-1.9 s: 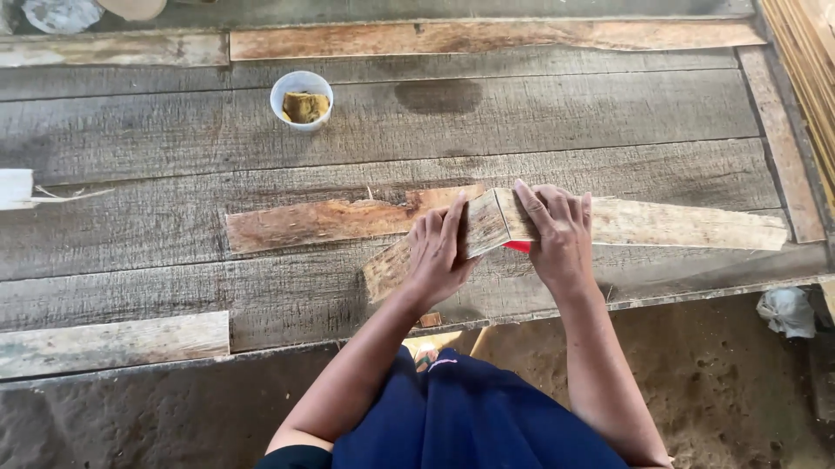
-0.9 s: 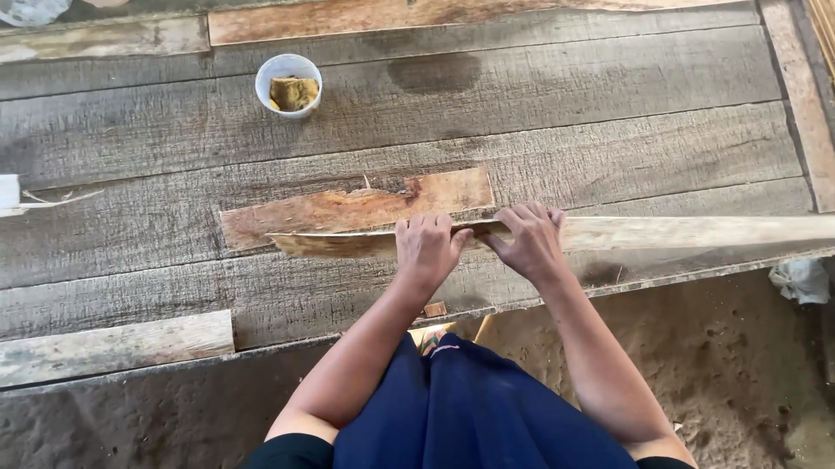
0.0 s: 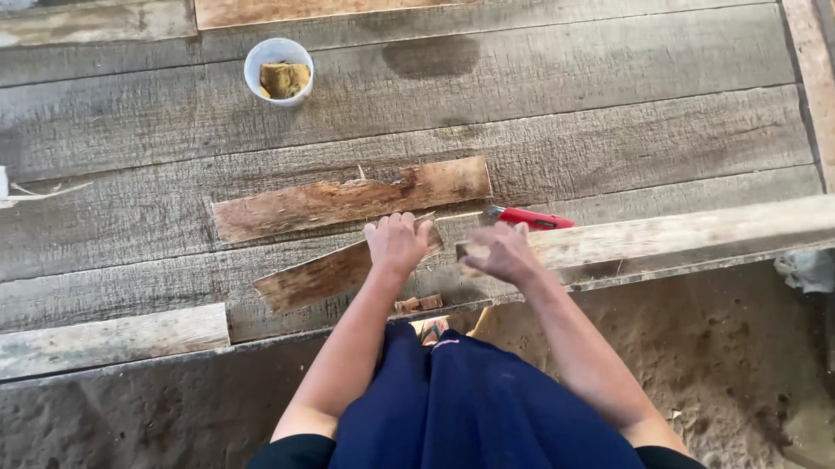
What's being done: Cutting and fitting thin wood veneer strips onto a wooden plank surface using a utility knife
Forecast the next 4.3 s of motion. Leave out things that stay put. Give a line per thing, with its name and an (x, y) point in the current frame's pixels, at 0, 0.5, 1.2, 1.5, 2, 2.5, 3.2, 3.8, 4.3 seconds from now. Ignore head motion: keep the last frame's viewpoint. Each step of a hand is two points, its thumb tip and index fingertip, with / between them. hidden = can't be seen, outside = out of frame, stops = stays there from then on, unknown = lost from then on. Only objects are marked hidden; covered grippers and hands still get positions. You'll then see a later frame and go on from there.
long pale veneer strip: (665, 236) (648, 215) stops
short brown veneer piece: (344, 268) (452, 240) (478, 233) (463, 238) (456, 232) (452, 234) (456, 234) (463, 229) (457, 226)
left hand: (427, 226)/(409, 227) (441, 207)/(444, 179) (412, 241)/(410, 228) (400, 237)/(398, 226) (418, 227)/(390, 221) (415, 228)/(384, 223) (391, 221)/(395, 201) (415, 217)/(419, 192) (409, 212)/(413, 190)
right hand: (460, 262)/(468, 242) (529, 232)/(525, 214) (539, 233)/(574, 208) (522, 241)/(537, 224) (507, 238)/(531, 230) (499, 241)/(519, 230) (471, 176)/(476, 157) (470, 177)/(477, 158) (506, 176)/(500, 161)

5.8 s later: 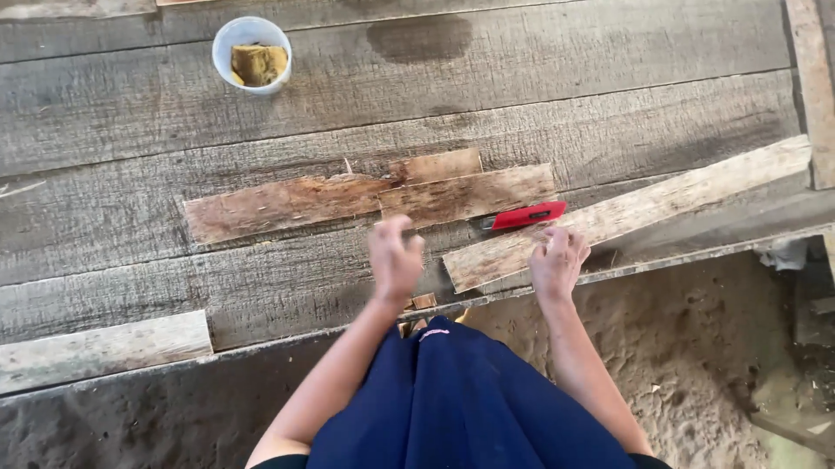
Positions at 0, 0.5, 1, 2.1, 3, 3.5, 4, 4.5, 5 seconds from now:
long pale veneer strip: (635, 210) (655, 210) (651, 246) (683, 239) (695, 235) (700, 234) (681, 239) (644, 244) (644, 244)
short brown veneer piece: (467, 197) (467, 197) (467, 197) (467, 197) (467, 197) (467, 197) (467, 197) (470, 197) (483, 147)
left hand: (419, 240)/(410, 222) (483, 273)/(479, 250) (471, 268)/(488, 257) (504, 295)/(508, 268) (512, 294)/(502, 251) (512, 294)/(504, 251) (499, 286)/(502, 257) (338, 231)/(320, 193) (321, 227)/(312, 181)
right hand: (542, 251)/(546, 237) (530, 252)/(530, 242) (522, 260)/(523, 248) (559, 269)/(556, 245) (570, 263)/(579, 237) (574, 260)/(584, 233) (579, 252)/(591, 228) (458, 214)/(434, 180) (450, 156)/(444, 136)

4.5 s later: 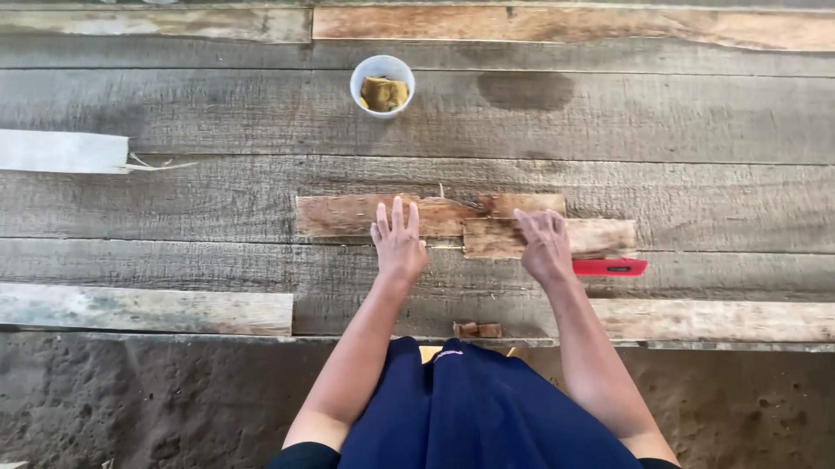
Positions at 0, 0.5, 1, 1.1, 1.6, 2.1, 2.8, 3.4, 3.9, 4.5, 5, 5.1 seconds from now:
short brown veneer piece: (549, 238) (572, 192) stops
notched reddish veneer strip: (431, 216) (419, 217) (403, 215) (400, 217) (380, 231) (398, 243) (448, 301) (438, 313) stops
bunch of small wood scraps: (478, 330) (478, 330) (469, 327) (467, 328) hidden hidden (599, 240) stops
left hand: (421, 246)/(412, 209) (406, 239)/(407, 196) (397, 235)/(402, 187) (392, 234)/(401, 188) (369, 258)/(367, 208) (378, 271)/(379, 219) (433, 329)/(423, 273) (420, 327)/(409, 286) (423, 332)/(416, 292) (418, 331)/(427, 298) stops
right hand: (534, 252)/(517, 216) (541, 196)/(540, 176) (460, 330)/(484, 305) (457, 330)/(476, 310) (479, 329)/(473, 324) (548, 258)/(528, 263) (483, 288)/(494, 281) (473, 305)/(485, 296) (503, 308)/(505, 294) (588, 292)/(578, 272) (554, 324)/(554, 297) (552, 322)/(553, 297)

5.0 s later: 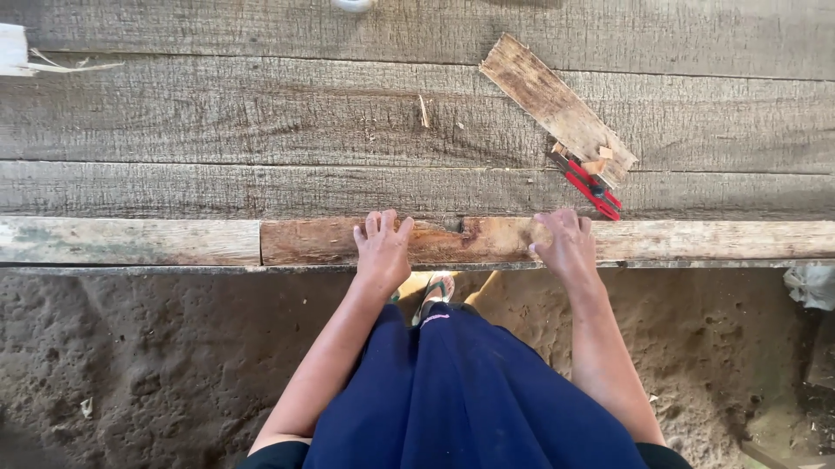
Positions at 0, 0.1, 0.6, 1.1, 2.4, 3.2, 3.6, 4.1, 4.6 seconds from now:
short brown veneer piece: (557, 109) (557, 109) (557, 109) (557, 109) (557, 109) (548, 98) (560, 95) (457, 132) (430, 148)
red utility knife: (591, 188) (591, 188) (560, 183) (544, 182) (544, 182) (575, 144) (601, 109) (536, 129) (496, 120)
bunch of small wood scraps: (588, 160) (588, 160) (588, 160) (575, 162) hidden (565, 86) (564, 89) outside outside
small wood splinter: (424, 111) (424, 111) (424, 111) (424, 111) (437, 110) (493, 122) stops
left hand: (397, 259)/(409, 227) (402, 256)/(407, 225) (415, 244)/(405, 231) (421, 234)/(405, 227) (430, 123)/(428, 123) (433, 209)/(426, 198) (423, 212)/(419, 199) (456, 141)/(453, 135) (415, 149)/(417, 135)
right hand: (535, 249)/(536, 222) (533, 247)/(535, 222) (564, 196)/(568, 181) (579, 171)/(583, 164) (555, 141)/(555, 140) (562, 157)/(569, 147) (592, 126)/(601, 116) (514, 146)/(516, 139) (497, 127)/(498, 106)

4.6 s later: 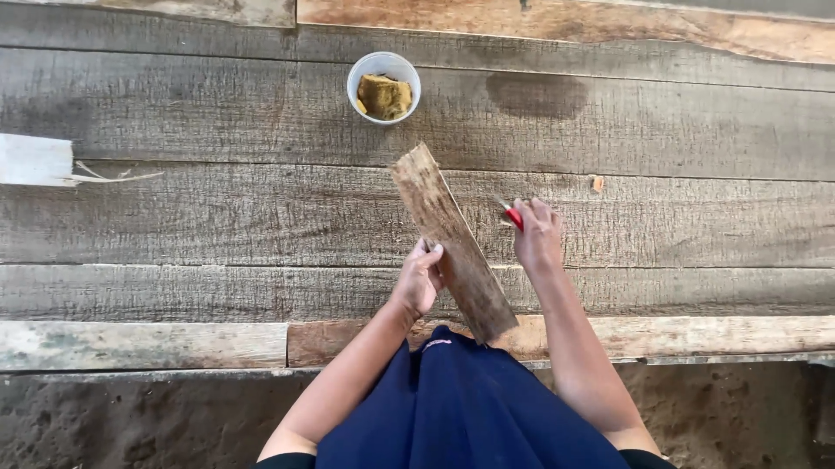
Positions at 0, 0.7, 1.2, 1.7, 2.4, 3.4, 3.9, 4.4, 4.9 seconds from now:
short brown veneer piece: (453, 244) (437, 241) (449, 249) (448, 250) (443, 254) (696, 232) (707, 223) hidden hidden
red utility knife: (515, 218) (512, 217) (594, 184) (588, 185) (538, 213) (726, 237) (666, 190) (414, 252) (160, 266)
left hand: (440, 248)/(440, 232) (426, 252)/(426, 243) (442, 261)/(441, 249) (441, 263)/(438, 252) (435, 270)/(433, 259) (498, 286)/(507, 286) (478, 311)/(482, 302) (361, 329)/(366, 319) (88, 367)/(94, 354)
right hand: (516, 223)/(517, 203) (510, 232)/(510, 223) (589, 197)/(593, 188) (588, 199)/(584, 194) (521, 229)/(519, 216) (701, 253)/(710, 242) (654, 191)/(656, 193) (403, 257)/(410, 257) (151, 280)/(157, 266)

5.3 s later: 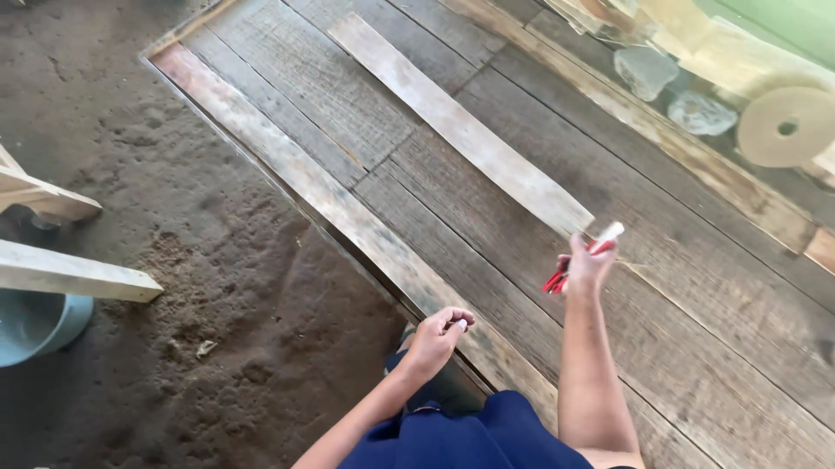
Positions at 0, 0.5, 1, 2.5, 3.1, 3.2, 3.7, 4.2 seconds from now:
red utility knife: (578, 263) (604, 242) (579, 282) (503, 198) (364, 124) (355, 104) (231, 106) (316, 160)
long whitish veneer strip with frayed end: (457, 125) (475, 129) (438, 178) (383, 111) (350, 117) (342, 102) (321, 48) (299, 130)
left hand: (462, 324)/(473, 320) (442, 203)/(449, 199) (442, 167)/(433, 173) (337, 96)/(338, 95) (291, 87)/(295, 83) (278, 82)/(287, 70) (168, 17)/outside (202, 117)/(187, 82)
right hand: (576, 236)/(603, 237) (601, 223)/(609, 223) (567, 277)/(570, 273) (487, 205)/(485, 198) (369, 107)/(362, 92) (351, 101)/(356, 65) (201, 106)/(208, 105) (304, 168)/(308, 162)

